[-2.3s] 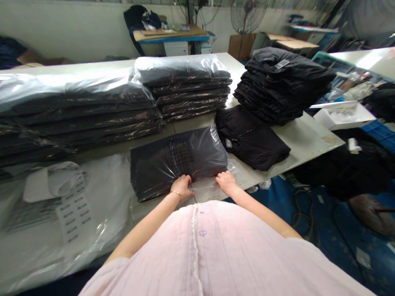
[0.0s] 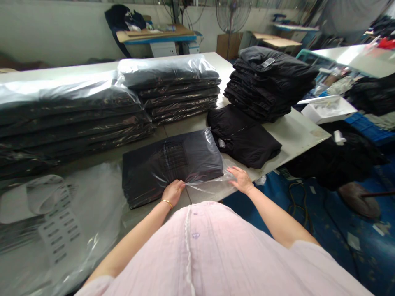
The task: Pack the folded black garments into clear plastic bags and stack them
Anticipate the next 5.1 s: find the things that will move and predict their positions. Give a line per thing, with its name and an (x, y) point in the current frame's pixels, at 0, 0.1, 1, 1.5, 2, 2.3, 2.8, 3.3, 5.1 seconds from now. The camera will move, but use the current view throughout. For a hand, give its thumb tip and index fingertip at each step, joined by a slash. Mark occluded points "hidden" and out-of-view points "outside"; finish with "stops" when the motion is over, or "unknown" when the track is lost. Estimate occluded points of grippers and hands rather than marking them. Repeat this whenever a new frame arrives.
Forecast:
left hand: (185, 184)/(184, 189) (185, 185)/(184, 189) (185, 181)/(184, 188) (189, 178)/(186, 186) (179, 194)/(186, 188) (163, 207)/(167, 204) (157, 195)/(158, 195) (160, 195)/(159, 199) (134, 214)/(137, 218)
right hand: (231, 181)/(227, 170) (230, 178)/(227, 173) (228, 168)/(229, 170) (233, 163)/(231, 161) (205, 177)/(203, 166) stops

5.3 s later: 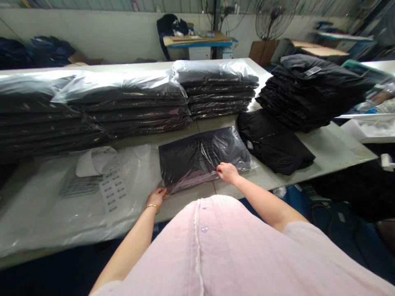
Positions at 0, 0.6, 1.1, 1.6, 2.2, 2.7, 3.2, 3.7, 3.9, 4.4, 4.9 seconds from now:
black garment in clear plastic bag: (205, 158) (205, 158) (204, 158) (204, 158) (204, 158) (204, 158) (202, 157) (201, 156) (203, 157) (203, 156) (205, 149)
right hand: (217, 171)/(218, 171) (207, 151)/(203, 145) (209, 172)/(207, 160) (199, 187)/(191, 181) (198, 188)/(191, 180) (198, 188)/(190, 180) (218, 183)/(210, 174) (240, 169)/(242, 158) (241, 169)/(242, 158) (240, 170)/(237, 163) (245, 159)/(239, 156)

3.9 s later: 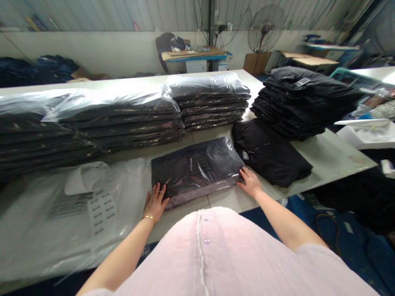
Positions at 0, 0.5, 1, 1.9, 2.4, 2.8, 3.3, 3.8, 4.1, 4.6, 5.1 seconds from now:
black garment in clear plastic bag: (197, 170) (198, 169) (199, 163) (199, 182) stops
left hand: (167, 198)/(164, 186) (166, 203)/(171, 191) (168, 178)/(168, 179) (160, 159)/(147, 154) (177, 173)/(171, 166) (177, 174)/(170, 167) unknown
right hand: (238, 182)/(239, 170) (237, 183)/(234, 175) (241, 171)/(235, 169) (229, 146)/(228, 139) (212, 158)/(207, 156) (209, 154)/(206, 153) (211, 158)/(207, 159) (219, 170)/(220, 162) (223, 174)/(227, 162) unknown

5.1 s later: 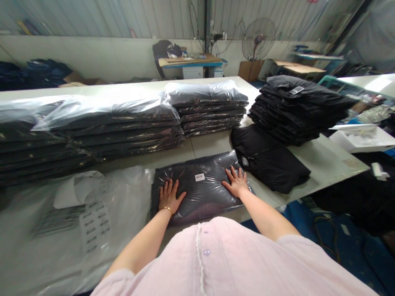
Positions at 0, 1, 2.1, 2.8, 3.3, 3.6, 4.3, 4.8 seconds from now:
black garment in clear plastic bag: (201, 187) (199, 189) (207, 152) (204, 74) (203, 83) (203, 84) (206, 85) (206, 85)
left hand: (184, 192)/(177, 181) (161, 192)/(156, 198) (174, 167)/(163, 156) (178, 86)/(164, 73) (178, 99)/(169, 87) (179, 103)/(169, 87) (184, 113)/(176, 97) (199, 185)/(199, 174)

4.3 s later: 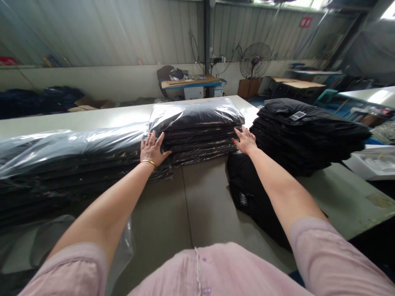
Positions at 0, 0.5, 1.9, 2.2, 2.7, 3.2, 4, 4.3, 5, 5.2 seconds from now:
folded black garment with tags: (264, 196) (274, 194) (223, 229) (210, 229) (206, 226) (207, 225) (206, 225) (206, 224) stops
left hand: (171, 151)/(162, 133) (189, 236)/(190, 219) (184, 255)/(184, 235) (177, 264)/(175, 245) (192, 259)/(194, 251) (197, 260)/(201, 249) (209, 252)/(208, 244) (205, 254)/(208, 246) (203, 239)/(198, 239) (203, 239)/(198, 238)
right hand: (232, 140)/(235, 130) (260, 202)/(267, 194) (222, 259)/(225, 235) (217, 256)/(217, 232) (209, 275)/(213, 259) (220, 268)/(216, 265) (208, 238)/(209, 233) (207, 253)/(212, 238) (209, 260)/(211, 252) (210, 262)/(211, 255)

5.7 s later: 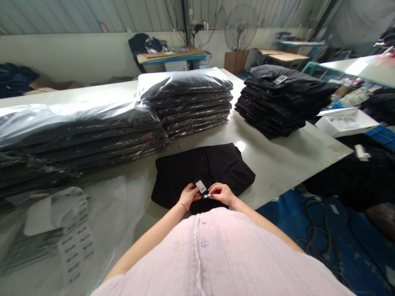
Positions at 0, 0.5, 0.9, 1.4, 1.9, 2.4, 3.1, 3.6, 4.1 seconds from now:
left hand: (202, 186)/(197, 188) (203, 187)/(200, 186) (204, 188)/(198, 184) (204, 201)/(204, 196) (199, 181)/(199, 182) (200, 181)/(200, 182) (200, 180)/(200, 183) (185, 188)/(181, 176) (186, 190)/(182, 177)
right hand: (209, 197)/(210, 195) (211, 190)/(214, 191) (212, 188)/(215, 185) (213, 186)/(214, 181) (212, 191)/(211, 191) (210, 189)/(208, 185) (209, 186)/(208, 185) (218, 180)/(220, 172) (219, 182)/(222, 169)

